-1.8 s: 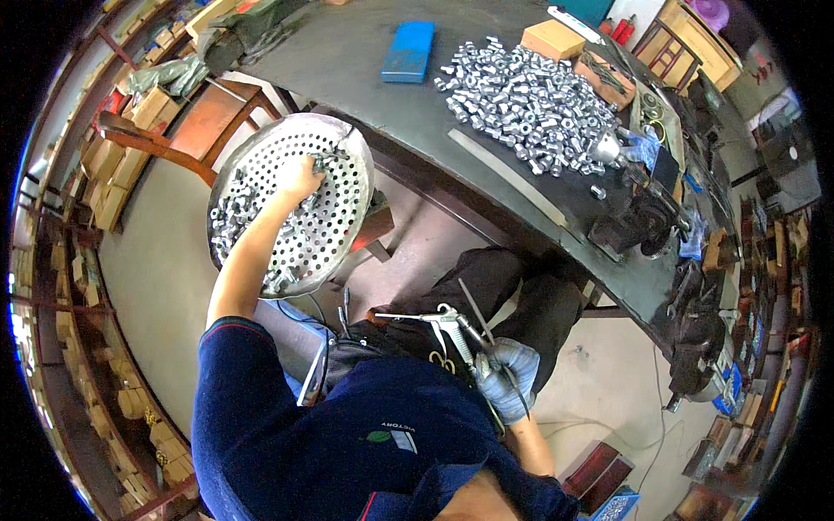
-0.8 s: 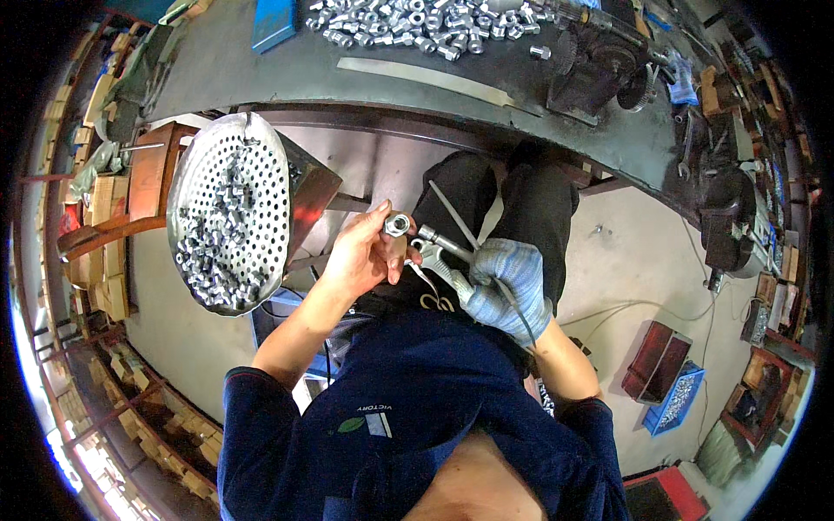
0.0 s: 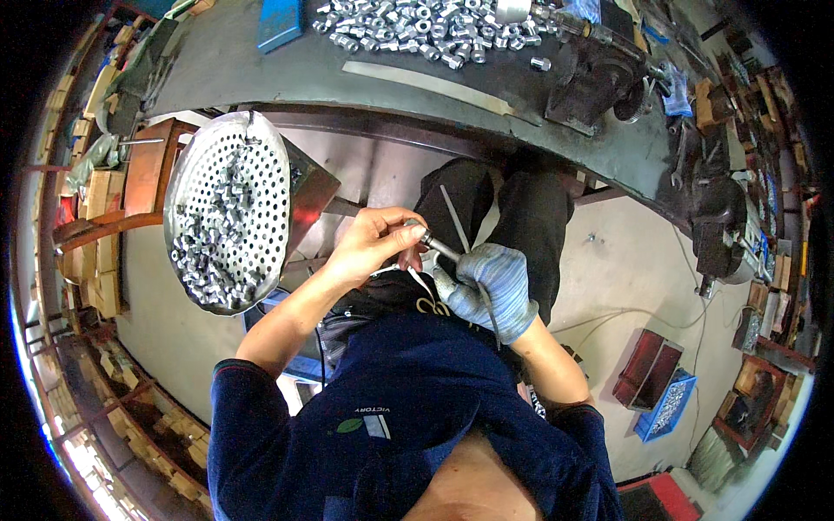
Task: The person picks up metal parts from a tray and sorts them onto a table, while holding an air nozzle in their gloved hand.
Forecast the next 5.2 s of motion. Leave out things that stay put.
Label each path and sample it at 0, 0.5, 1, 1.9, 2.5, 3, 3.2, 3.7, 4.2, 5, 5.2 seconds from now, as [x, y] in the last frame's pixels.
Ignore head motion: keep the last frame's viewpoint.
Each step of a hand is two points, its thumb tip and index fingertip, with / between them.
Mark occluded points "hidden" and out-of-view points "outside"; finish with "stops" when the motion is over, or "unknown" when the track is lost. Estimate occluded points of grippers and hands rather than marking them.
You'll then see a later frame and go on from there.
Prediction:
thin metal file: [472, 258] [478, 274] [439, 262] [486, 256] [480, 261] [461, 267] [473, 263] [462, 264] [479, 256] [448, 256] [470, 253]
cylindrical metal plug gauge: [444, 250] [451, 276] [402, 249] [467, 252] [461, 259] [430, 262] [436, 250] [426, 249] [449, 246] [419, 252] [441, 252]
small silver metal fitting: [414, 229] [378, 197] [405, 212] hidden hidden hidden hidden hidden hidden hidden hidden
small silver metal fitting: hidden hidden hidden hidden [247, 181] [357, 213] [387, 222] [398, 235] [396, 201] [392, 170] [388, 73]
left hand: [421, 234]/[428, 236] [383, 208]/[386, 187] [402, 221]/[407, 200] [284, 98]/[279, 82] [246, 190]/[248, 175] [353, 230]/[359, 206] [384, 242]/[394, 217] [397, 250]/[414, 225] [396, 219]/[399, 196] [387, 180]/[393, 158] [390, 83]/[387, 65]
right hand: [435, 277]/[459, 278] [461, 301]/[484, 310] [409, 275]/[430, 283] [470, 276]/[481, 285] [462, 282]/[475, 292] [433, 288]/[463, 296] [439, 276]/[466, 286] [425, 278]/[459, 287] [450, 269]/[470, 280] [418, 284]/[442, 285] [439, 286]/[460, 287]

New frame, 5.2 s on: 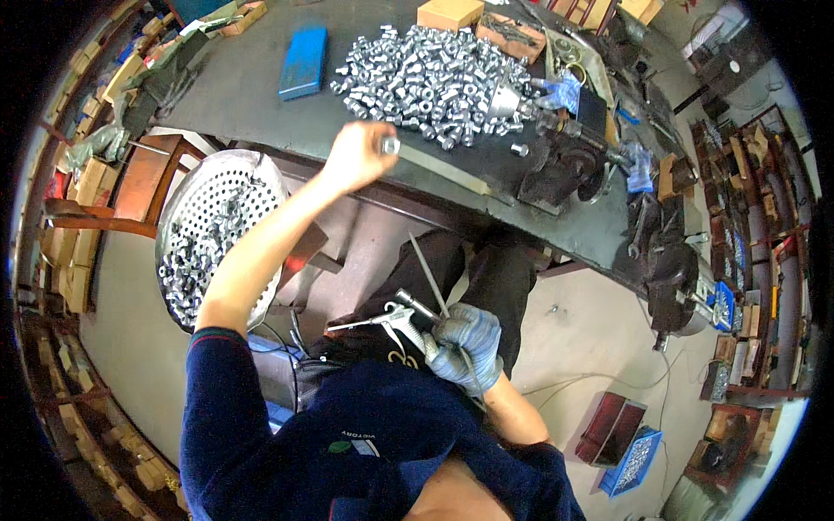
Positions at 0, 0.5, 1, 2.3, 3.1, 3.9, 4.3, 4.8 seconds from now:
thin metal file: [444, 310] [447, 312] [435, 315] [443, 312] [428, 321] [451, 317] [449, 318] [439, 318]
cylindrical metal plug gauge: [420, 307] [428, 308] [413, 309] [410, 299] [393, 319] [429, 311] [430, 317] [419, 314]
small silver metal fitting: hidden hidden [243, 241] [385, 279] [363, 260] hidden hidden hidden
left hand: [390, 155]/[390, 138] [315, 126]/[316, 107] [237, 250]/[241, 234] [385, 300]/[400, 271] [363, 267]/[371, 251] [426, 43]/[418, 28] [276, 147]/[278, 134] [235, 233]/[231, 219]
right hand: [416, 336]/[434, 339] [428, 330]/[443, 339] [417, 328]/[432, 336] [408, 323]/[431, 330] [402, 339]/[425, 349] [437, 328]/[449, 342] [434, 334]/[443, 345] [423, 334]/[439, 343]

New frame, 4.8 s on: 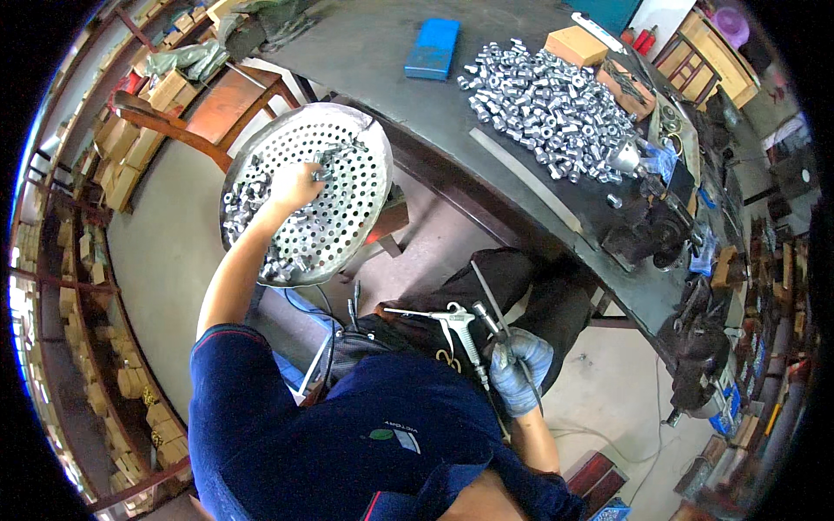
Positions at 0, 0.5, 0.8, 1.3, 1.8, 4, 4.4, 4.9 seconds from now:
small silver metal fitting: [319, 175] [405, 232] [455, 279] [455, 285] [467, 287] hidden hidden hidden
small silver metal fitting: hidden hidden hidden hidden hidden hidden [312, 171] [431, 244]
left hand: [319, 185]/[318, 171] [400, 244]/[415, 225] [443, 294]/[465, 275] [451, 301]/[465, 286] [459, 302]/[473, 286] [315, 181]/[306, 174] [313, 179]/[309, 170] [420, 249]/[431, 230]
right hand: [488, 343]/[499, 356] [478, 342]/[498, 356] [479, 334]/[500, 349] [471, 334]/[491, 346] [483, 327]/[489, 341] [485, 340]/[496, 351] stops

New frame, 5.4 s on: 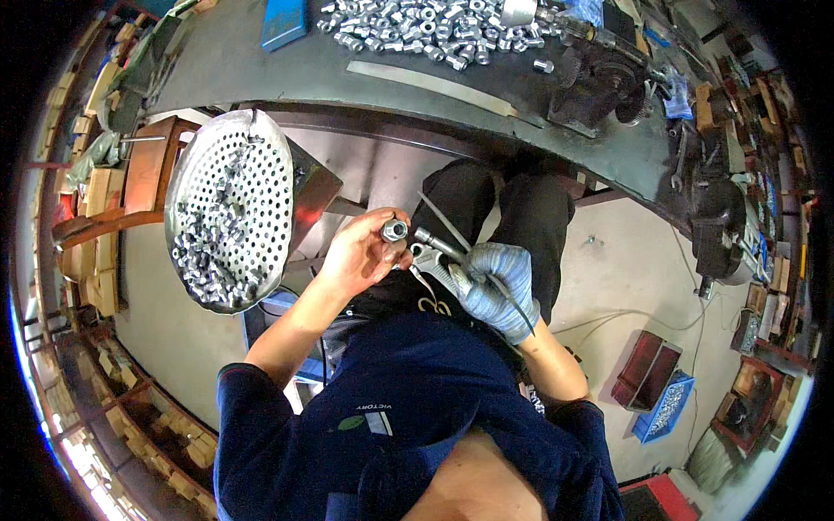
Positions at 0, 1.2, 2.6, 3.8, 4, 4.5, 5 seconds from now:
small silver metal fitting: [395, 231] [392, 202] [403, 15] hidden hidden hidden hidden
small silver metal fitting: hidden hidden hidden [233, 160] [255, 152] [390, 219] [410, 230]
left hand: [381, 210]/[402, 223] [372, 182]/[409, 207] [417, 28]/[409, 9] [235, 166]/[234, 149] [260, 167]/[263, 151] [385, 240]/[399, 212] [410, 233]/[421, 230]
right hand: [444, 272]/[472, 280] [450, 275]/[476, 284] [460, 276]/[474, 286] [456, 277]/[475, 287] [450, 279]/[467, 287] [445, 276]/[471, 284] [438, 275]/[466, 282]

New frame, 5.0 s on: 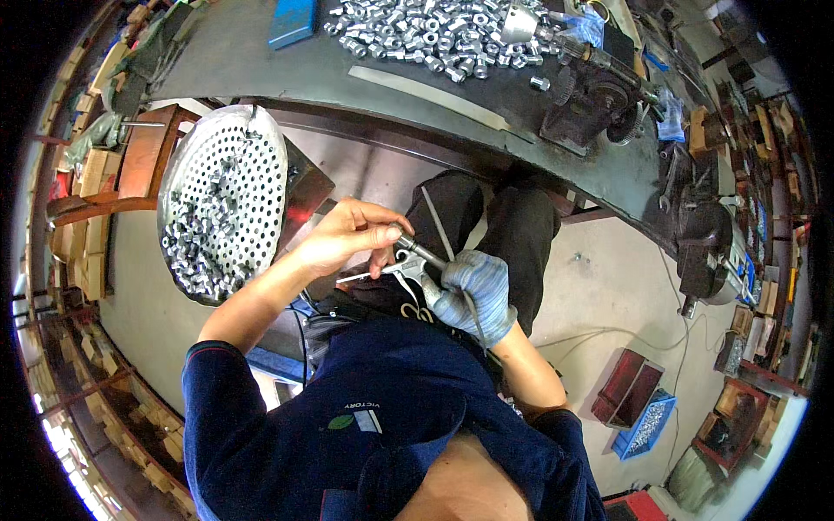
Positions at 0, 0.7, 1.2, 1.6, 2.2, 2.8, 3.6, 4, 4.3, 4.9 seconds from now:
thin metal file: [456, 264] [479, 274] [475, 285] [448, 278] [470, 269] [465, 270] [461, 276] [459, 282] [447, 280] [448, 275]
cylindrical metal plug gauge: [426, 255] [438, 261] [451, 282] [410, 271] [443, 259] [446, 264] [432, 267] [425, 271] [414, 269] [425, 267]
small silver metal fitting: [397, 234] [411, 243] [365, 205] [382, 209] [426, 24] hidden hidden hidden hidden hidden
small silver metal fitting: hidden hidden hidden hidden hidden hidden [237, 196] [373, 250] [379, 253] [394, 244]
left hand: [397, 237]/[409, 236] [406, 259]/[424, 240] [365, 213]/[375, 195] [382, 219]/[391, 202] [431, 40]/[428, 21] [238, 159]/[239, 141] [248, 201]/[241, 200] [362, 234]/[381, 248] [377, 237]/[387, 248] [398, 250]/[406, 244]
right hand: [422, 280]/[449, 289] [454, 262]/[459, 291] [465, 306]/[476, 319] [414, 297]/[435, 305] [450, 279]/[461, 294] [451, 285]/[461, 297] [439, 293]/[453, 302] [425, 298]/[455, 307] [412, 296]/[447, 304] [415, 285]/[438, 294]

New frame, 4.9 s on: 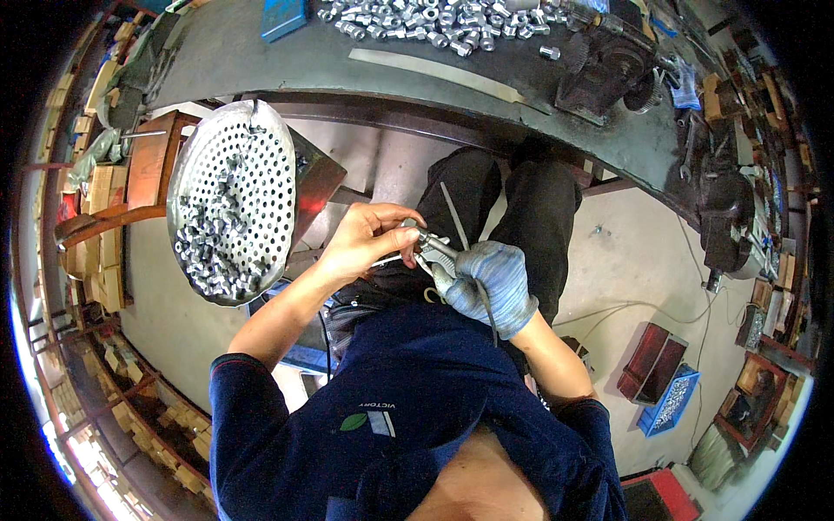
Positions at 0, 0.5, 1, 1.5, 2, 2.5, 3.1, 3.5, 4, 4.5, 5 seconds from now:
thin metal file: [470, 257] [502, 256] [469, 277] [491, 241] [503, 228] [511, 243] [487, 238] [482, 250] [481, 263] [472, 259] [477, 290]
cylindrical metal plug gauge: [446, 250] [478, 247] [432, 273] [462, 235] [474, 213] [471, 231] [469, 228] [451, 243] [440, 248] [441, 250] [437, 291]
small silver metal fitting: [412, 228] [383, 187] [387, 199] [405, 127] hidden hidden hidden hidden hidden hidden hidden
small silver metal fitting: hidden hidden hidden hidden hidden hidden [246, 227] [356, 227] [383, 229] [406, 231] [387, 207]
left hand: [416, 234]/[424, 227] [389, 209]/[393, 187] [389, 211]/[394, 189] [410, 132]/[414, 114] [421, 75]/[430, 72] [445, 203]/[461, 211] [244, 236]/[242, 220] [349, 238]/[352, 213] [370, 205]/[394, 225] [411, 241]/[419, 228] [396, 214]/[396, 196]
right hand: [436, 270]/[461, 277] [496, 251]/[492, 285] [449, 297]/[470, 309] [465, 260]/[481, 271] [477, 237]/[490, 251] [489, 226]/[488, 258] [487, 242]/[493, 264] [459, 266]/[477, 278] [444, 271]/[476, 283] [433, 273]/[461, 278] [448, 323]/[486, 323]

